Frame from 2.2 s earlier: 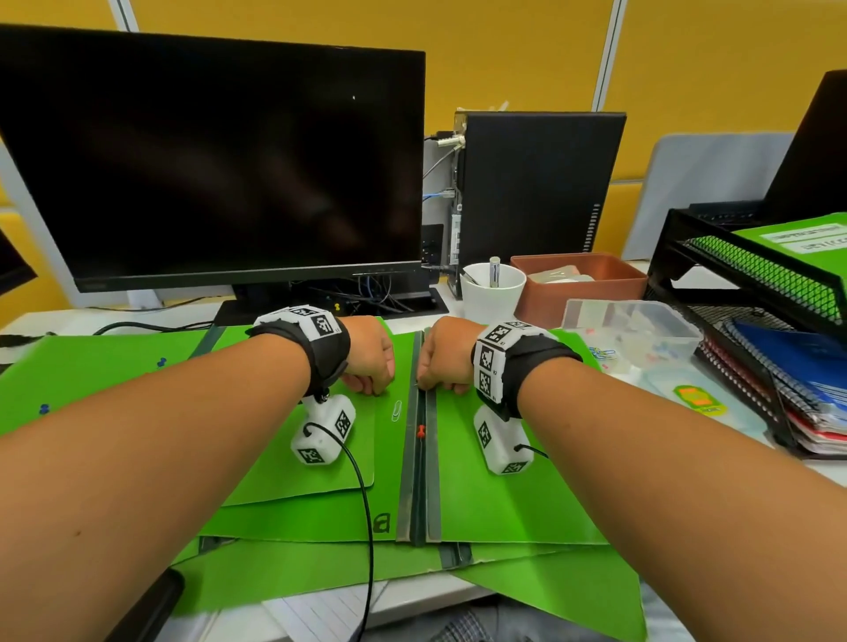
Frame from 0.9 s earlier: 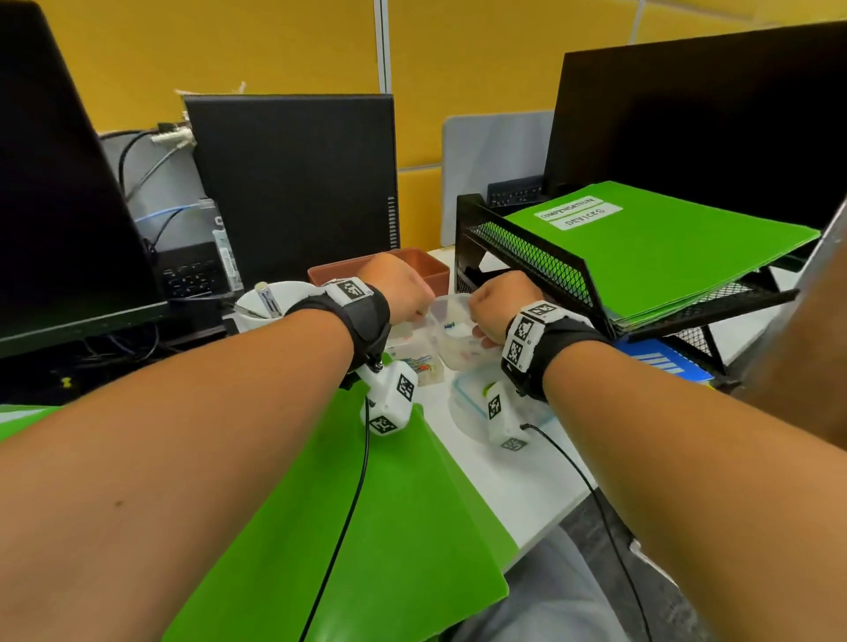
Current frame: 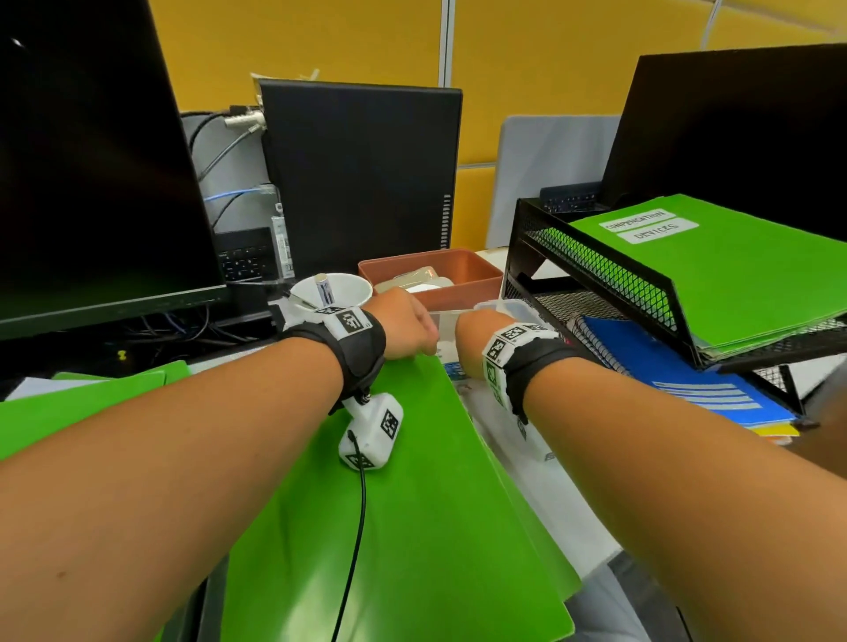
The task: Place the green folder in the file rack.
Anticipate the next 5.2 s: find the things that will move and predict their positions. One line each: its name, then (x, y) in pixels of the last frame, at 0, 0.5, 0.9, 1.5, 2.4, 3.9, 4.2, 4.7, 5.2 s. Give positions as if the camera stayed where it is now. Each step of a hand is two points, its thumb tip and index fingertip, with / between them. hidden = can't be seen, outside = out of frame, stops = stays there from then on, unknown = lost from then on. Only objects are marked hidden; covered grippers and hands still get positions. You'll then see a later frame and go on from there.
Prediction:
white paper clip: hidden hidden hidden hidden hidden hidden (220, 506) (273, 394) hidden
left hand: (434, 348)/(435, 347) (435, 356)/(439, 352) (434, 360)/(436, 356) (432, 361)/(433, 358) (380, 356)/(384, 363) (203, 516)/(198, 504) (205, 515)/(203, 511) (277, 416)/(293, 409) (419, 335)/(424, 337)
right hand: (471, 357)/(468, 345) (468, 368)/(472, 349) (463, 370)/(468, 350) (457, 376)/(473, 368) (426, 362)/(434, 360) (219, 556)/(219, 539) (227, 543)/(228, 527) (328, 449)/(344, 438) (530, 294)/(525, 302)

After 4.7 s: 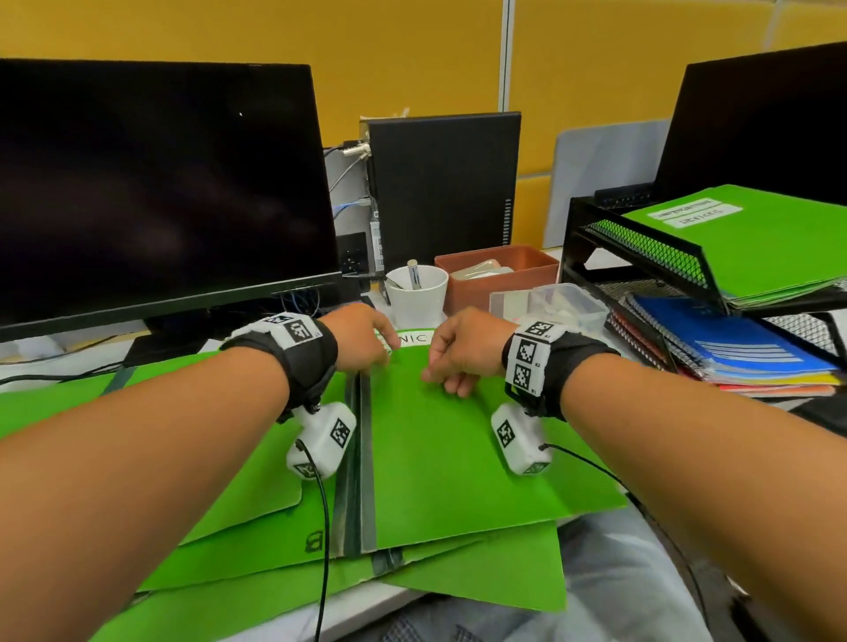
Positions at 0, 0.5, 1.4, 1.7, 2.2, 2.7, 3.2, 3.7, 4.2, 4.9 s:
left hand: (387, 357)/(397, 352) (488, 305)/(493, 304) (454, 314)/(460, 314) (343, 325)/(351, 329) (321, 397)/(315, 390) (332, 363)/(334, 368) (448, 317)/(452, 315) (493, 329)/(488, 331) (426, 334)/(427, 336) (174, 390)/(172, 393)
right hand: (425, 378)/(436, 372) (581, 272)/(577, 278) (481, 287)/(494, 295) (406, 326)/(412, 331) (330, 376)/(333, 374) (346, 362)/(347, 359) (479, 302)/(479, 305) (543, 298)/(544, 310) (443, 348)/(442, 350) (269, 420)/(281, 400)

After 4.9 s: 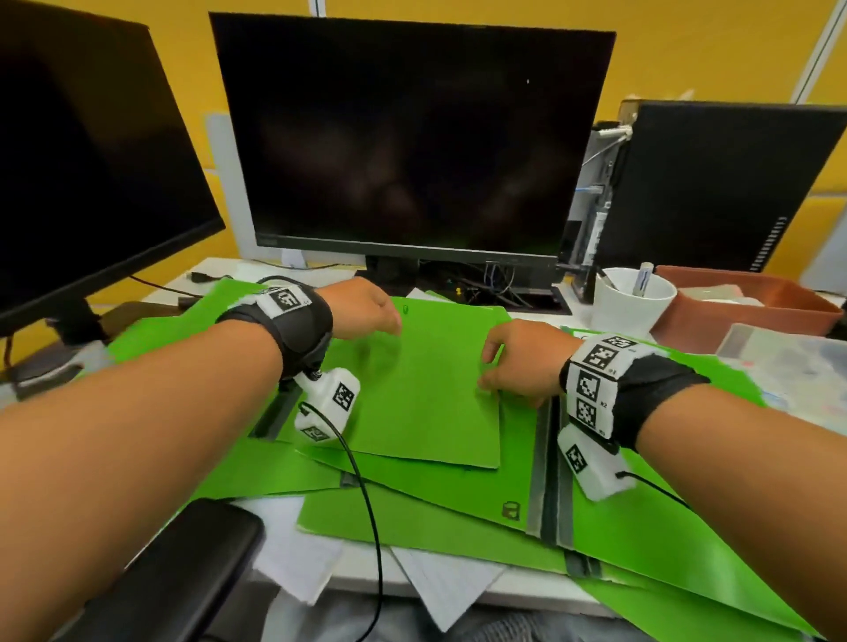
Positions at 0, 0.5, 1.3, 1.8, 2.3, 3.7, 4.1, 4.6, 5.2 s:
dark green paper clip: (321, 330) (321, 330) (321, 330) (321, 330) (321, 330) (321, 330) (316, 321) (492, 284) hidden
left hand: (407, 324)/(404, 326) (325, 330)/(330, 328) (331, 351)/(336, 351) (338, 309)/(335, 313) (356, 326)/(344, 320) (300, 347)/(298, 339) (291, 323)/(292, 318) (453, 257)/(455, 259) (706, 313)/(729, 318)
right hand: (476, 379)/(487, 364) (472, 340)/(487, 317) (504, 368)/(502, 325) (425, 311)/(438, 311) (417, 319)/(426, 318) (326, 339)/(333, 332) (332, 318)/(333, 329) (502, 288)/(506, 295) (830, 332)/(834, 337)

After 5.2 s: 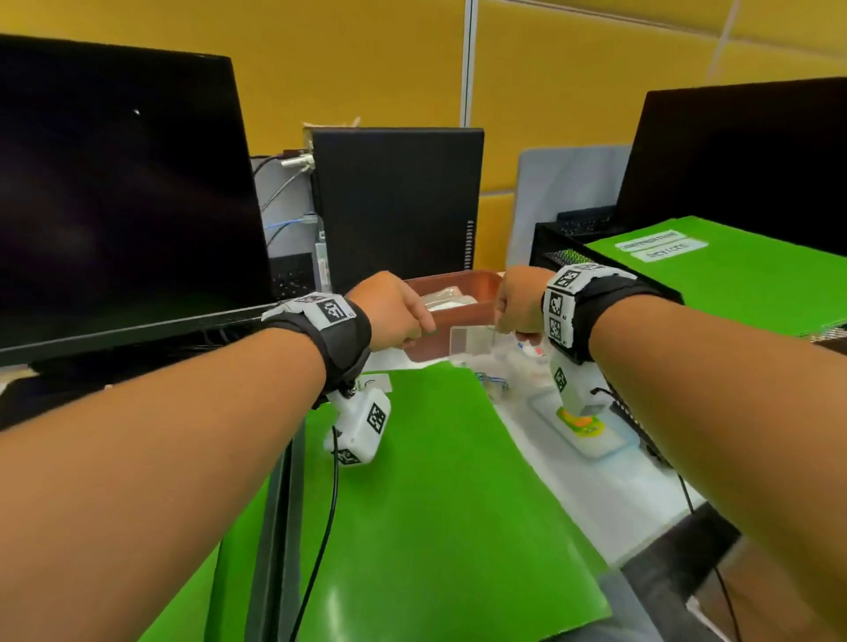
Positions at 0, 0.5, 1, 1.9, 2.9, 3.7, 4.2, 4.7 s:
left hand: (414, 332)/(431, 333) (477, 354)/(475, 359) (463, 333)/(470, 332) (288, 329)/(285, 342) outside outside (70, 392)/(76, 395) (395, 331)/(398, 329)
right hand: (505, 320)/(508, 325) (501, 356)/(505, 355) (489, 394)/(503, 376) (336, 370)/(348, 369) outside outside (111, 391)/(145, 378) (452, 308)/(453, 299)

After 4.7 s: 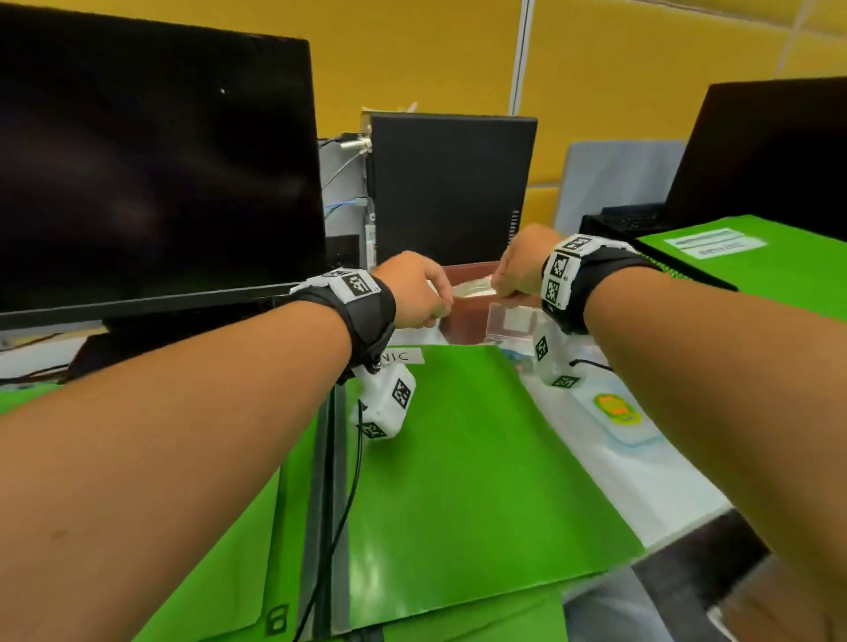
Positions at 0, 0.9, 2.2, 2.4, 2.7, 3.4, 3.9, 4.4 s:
white paper clip: outside outside outside outside outside outside outside (60, 395)
left hand: (442, 311)/(446, 309) (562, 316)/(573, 319) (226, 314)/(228, 324) (102, 349)/(106, 359) outside outside outside outside
right hand: (497, 293)/(499, 284) (591, 311)/(602, 309) (254, 328)/(269, 329) (132, 367)/(153, 367) outside outside outside (75, 383)/(85, 390)

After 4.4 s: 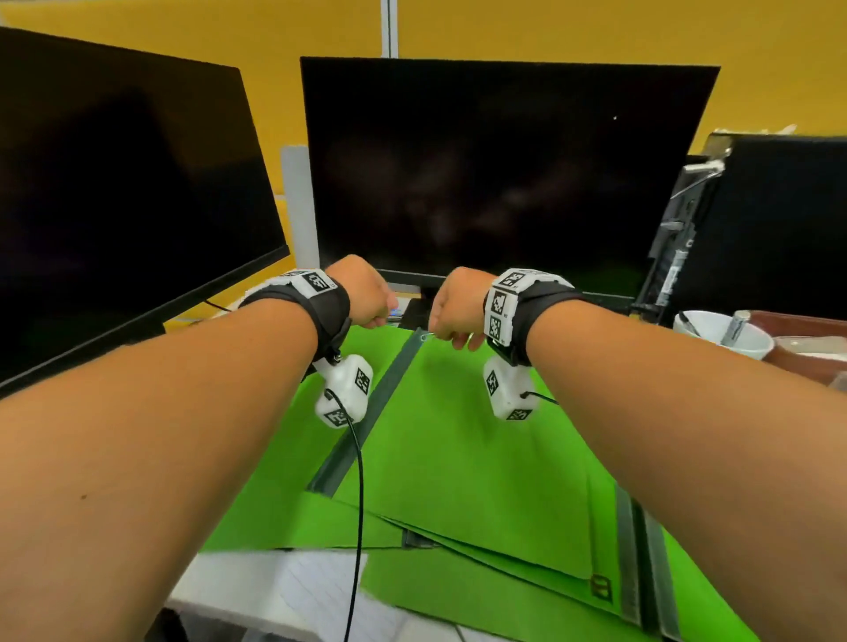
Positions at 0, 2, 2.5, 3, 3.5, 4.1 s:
left hand: (385, 308)/(392, 313) outside unknown
right hand: (445, 331)/(445, 338) outside unknown

